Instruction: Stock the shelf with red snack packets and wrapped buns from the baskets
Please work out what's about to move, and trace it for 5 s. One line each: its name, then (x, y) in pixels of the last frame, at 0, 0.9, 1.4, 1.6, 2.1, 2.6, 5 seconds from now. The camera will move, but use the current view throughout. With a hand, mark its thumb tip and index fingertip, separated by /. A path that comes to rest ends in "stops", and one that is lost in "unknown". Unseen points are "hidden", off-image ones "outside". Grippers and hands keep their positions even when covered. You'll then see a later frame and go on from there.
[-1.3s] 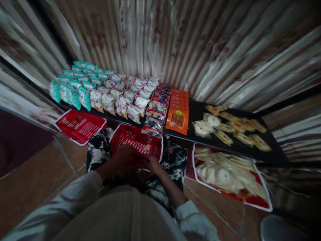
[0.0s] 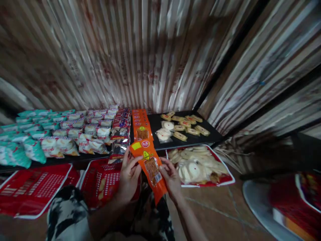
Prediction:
orange-red snack packet: (151, 168) (160, 160) (150, 147) (147, 141) (145, 138) stops
left hand: (140, 163)/(144, 159) (150, 158)/(147, 150) (145, 153)/(145, 148) (144, 146)/(143, 142) (143, 142)/(142, 140) (144, 143)/(141, 140) (122, 190)/(120, 192)
right hand: (159, 166)/(159, 160) (167, 158)/(163, 155) (155, 143)/(153, 144) (151, 137)/(151, 140) (151, 135)/(152, 134) (151, 136)/(152, 133) unknown

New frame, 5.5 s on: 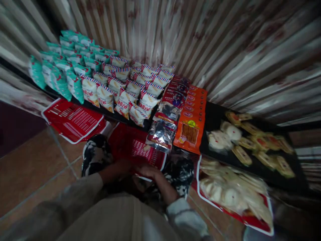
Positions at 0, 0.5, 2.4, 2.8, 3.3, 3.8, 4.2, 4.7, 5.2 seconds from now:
left hand: (135, 172)/(133, 171) (140, 172)/(142, 172) (187, 144)/(183, 138) (196, 146)/(188, 134) (198, 137)/(197, 131) (200, 139)/(198, 131) (198, 144)/(196, 131) (194, 137)/(193, 131) (193, 135)/(192, 129)

